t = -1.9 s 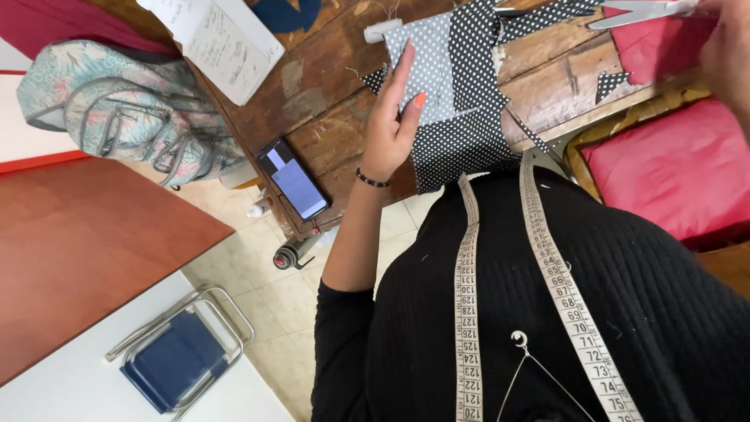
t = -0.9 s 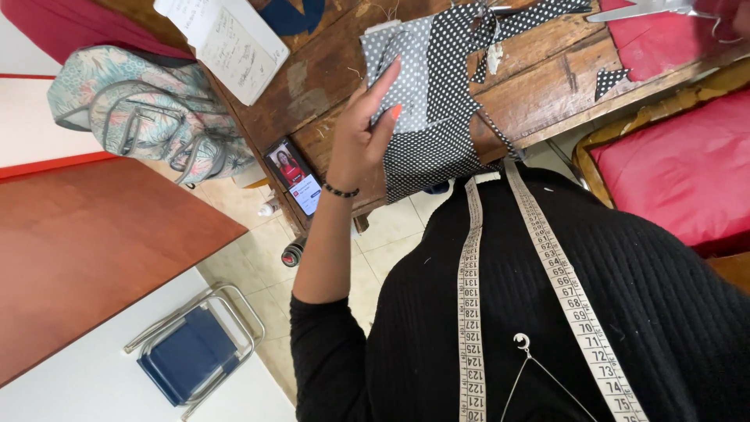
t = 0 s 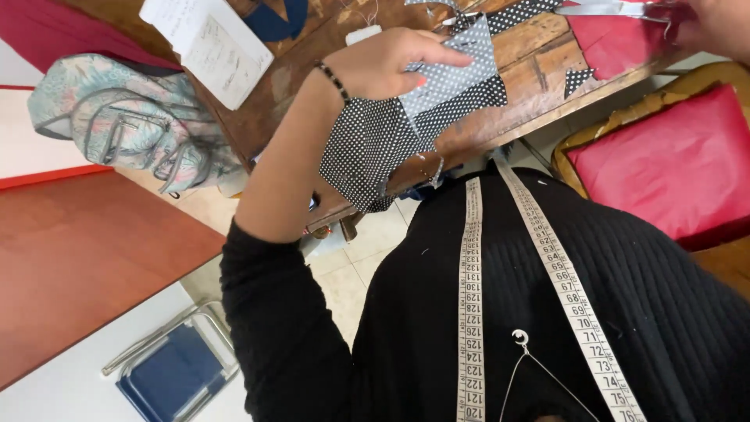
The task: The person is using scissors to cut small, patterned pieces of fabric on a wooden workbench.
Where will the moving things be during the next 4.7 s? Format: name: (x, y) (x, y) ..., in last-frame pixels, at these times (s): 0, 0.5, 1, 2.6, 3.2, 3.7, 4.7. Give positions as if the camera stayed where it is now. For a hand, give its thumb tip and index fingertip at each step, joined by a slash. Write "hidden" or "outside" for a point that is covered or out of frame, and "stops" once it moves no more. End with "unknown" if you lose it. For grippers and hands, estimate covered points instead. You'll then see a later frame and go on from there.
metal scissors: (633, 9) outside outside hidden (438, 129) stops
large black polka-dot fabric: (375, 143) (406, 113) (361, 53) (427, 129) stops
grey polka-dot fabric square: (451, 73) (453, 15) (234, 66) (421, 150) (411, 152) (400, 156) (402, 155)
oval polka-dot fabric piece: (443, 70) hidden hidden (422, 156) (414, 158) (401, 162) (402, 159)
left hand: (425, 79)/(467, 59) (435, 11)/outside (276, 91)/(212, 85) (427, 164)/(399, 138) (420, 174)/(402, 156) (378, 167)/(371, 159) (371, 163)/(369, 167)
right hand: (674, 33)/(672, 13) (669, 54)/(687, 11) (509, 43)/(545, 9) (563, 105)/(561, 113) (426, 137)/(436, 136) (433, 132)/(451, 133) (432, 134)/(435, 131)

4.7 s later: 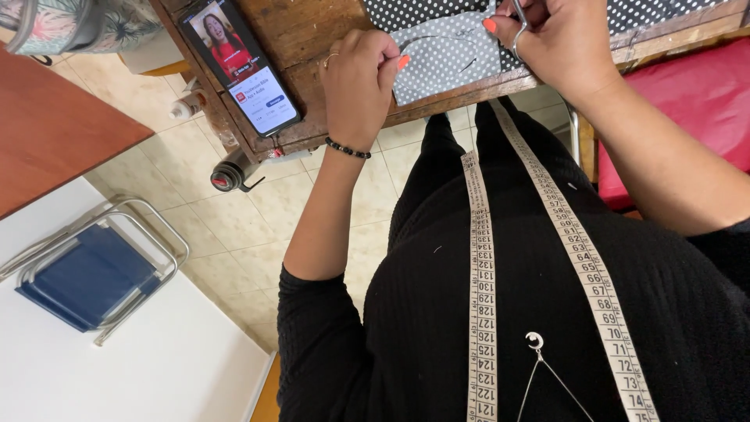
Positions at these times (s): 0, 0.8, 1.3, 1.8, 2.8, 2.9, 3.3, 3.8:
metal scissors: (519, 14) (519, 14) (522, 12) (583, 49) (466, 13) (461, 32) (550, 33) outside
grey polka-dot fabric square: (445, 54) (445, 54) (441, 50) (441, 50) (433, 68) (441, 69) (441, 65) (435, 72)
oval polka-dot fabric piece: (445, 61) (445, 61) (469, 58) (469, 58) (437, 70) (445, 70) (493, 34) (522, 7)
left hand: (393, 58)/(391, 66) (391, 60)/(388, 67) (478, 107)/(467, 49) (473, 106)/(468, 61) (415, 63)/(409, 59) (429, 88)/(422, 87) (422, 66)/(407, 36) (389, 55)/(379, 60)
right hand: (494, 23)/(508, 20) (494, 22)/(508, 20) (493, 19)/(509, 20) (542, 120)/(543, 104) (452, 67)/(469, 42) (437, 102)/(464, 63) (499, 31)/(514, 16) outside

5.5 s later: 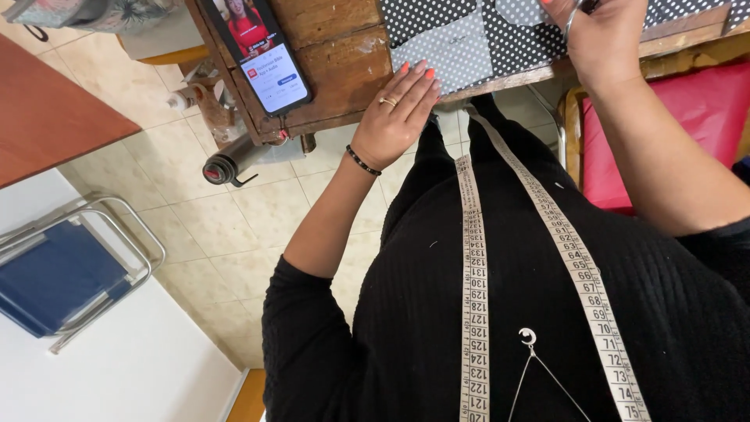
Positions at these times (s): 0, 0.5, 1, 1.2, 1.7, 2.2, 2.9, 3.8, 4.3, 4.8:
metal scissors: hidden (571, 16) (540, 31) (526, 38) (478, 33) (494, 25) (499, 16) (471, 20) (489, 22) (488, 25)
grey polka-dot fabric square: (443, 56) (443, 56) (443, 56) (443, 56) (428, 66) (432, 63) (433, 64) (418, 63) (425, 59) (420, 63)
oval polka-dot fabric piece: hidden (522, 11) (494, 36) (480, 47) (433, 74) (435, 70) (435, 69) (425, 106) (425, 61) (420, 66)
left hand: (438, 98)/(441, 84) (439, 99)/(440, 87) (428, 86)/(419, 49) (412, 97)/(389, 50) (403, 67)/(392, 42) (405, 58)/(390, 45) (397, 70)/(388, 45) (390, 103)/(399, 99) (394, 63)/(394, 55) (370, 50)/(374, 37)

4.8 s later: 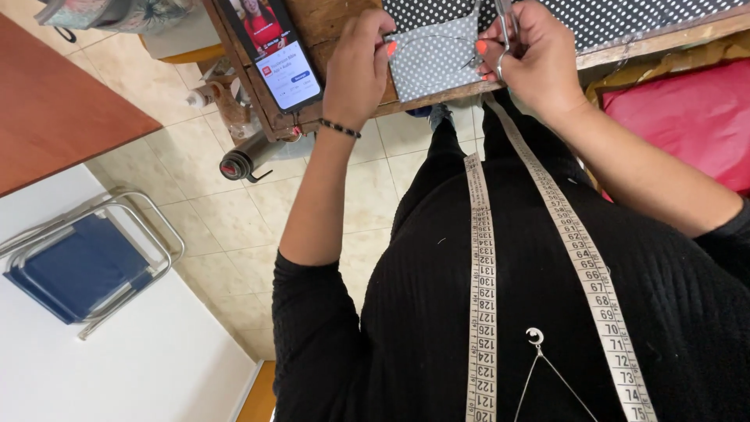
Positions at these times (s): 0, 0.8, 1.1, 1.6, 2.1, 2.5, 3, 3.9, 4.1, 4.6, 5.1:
metal scissors: (504, 19) (499, 17) (497, 20) (497, 17) (497, 20) (497, 13) outside (524, 136) (509, 135) (503, 128) (492, 111)
left hand: (384, 46)/(388, 33) (461, 111)/(437, 50) (457, 115)/(439, 60) (441, 109)/(443, 68) (438, 117)/(443, 74) (435, 126)/(439, 77) (430, 111)/(432, 76) (464, 97)/(462, 57) (465, 83)/(465, 57) (474, 85)/(465, 54) (455, 75)/(468, 57)
right hand: (481, 41)/(494, 39) (474, 50)/(493, 40) (477, 54)/(492, 46) (475, 53)/(496, 47) (477, 51)/(497, 47) (479, 49)/(498, 46) (482, 42)/(505, 37) (515, 181)/(519, 175) (505, 185)/(508, 183) (492, 174)/(488, 172) (471, 154)/(487, 154)

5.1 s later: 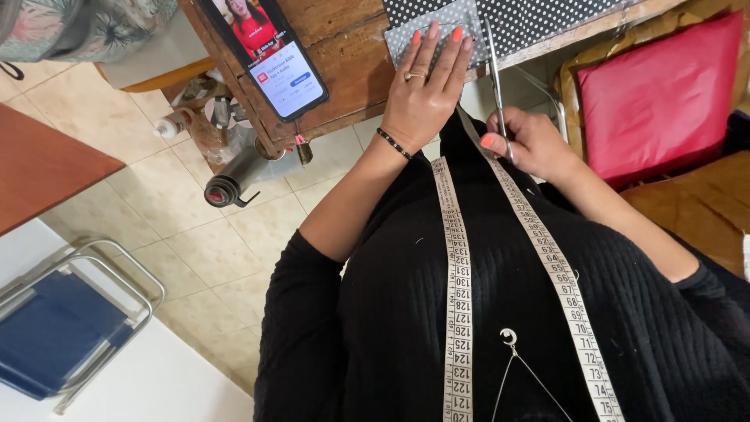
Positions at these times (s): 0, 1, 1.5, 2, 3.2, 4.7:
metal scissors: (498, 94) (496, 75) (493, 69) (527, 46) outside outside
left hand: (458, 62)/(472, 41) (461, 66)/(469, 46) (459, 69)/(468, 50) (452, 57)/(462, 36) (459, 46)/(457, 35) (468, 55)/(465, 45)
right hand: (483, 140)/(496, 139) (483, 123)/(495, 128) (482, 117)/(492, 119) (561, 90)/(573, 98) outside (553, 8)/outside

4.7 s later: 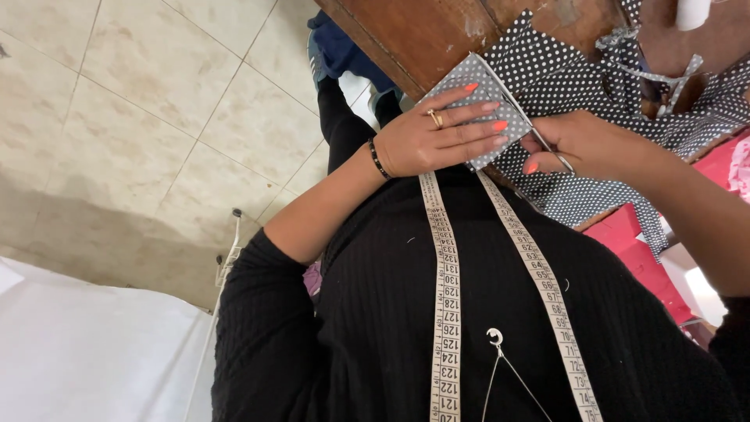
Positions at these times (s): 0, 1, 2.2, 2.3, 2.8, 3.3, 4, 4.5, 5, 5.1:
metal scissors: (519, 110) (625, 86) (715, 328) (732, 326) outside outside (737, 324) (723, 304) (719, 314) (724, 321)
grey polka-dot fabric square: (475, 108) (524, 118) (646, 256) (688, 252) outside outside outside outside outside outside
oval polka-dot fabric piece: (471, 113) (514, 107) (638, 259) (680, 257) (742, 286) outside outside outside outside outside
left hand: (485, 140)/(504, 139) (527, 174)/(530, 166) (661, 277)/(669, 232) (679, 287)/(716, 234) (710, 324)/outside outside outside outside outside outside
right hand: (526, 173)/(541, 158) (519, 150)/(540, 98) (637, 295)/(667, 310) (651, 294)/(679, 313) (710, 320)/(743, 338) outside/(662, 325) (650, 364)/(636, 320) (619, 340)/(619, 314) (605, 360)/(619, 313) (609, 366)/(626, 315)

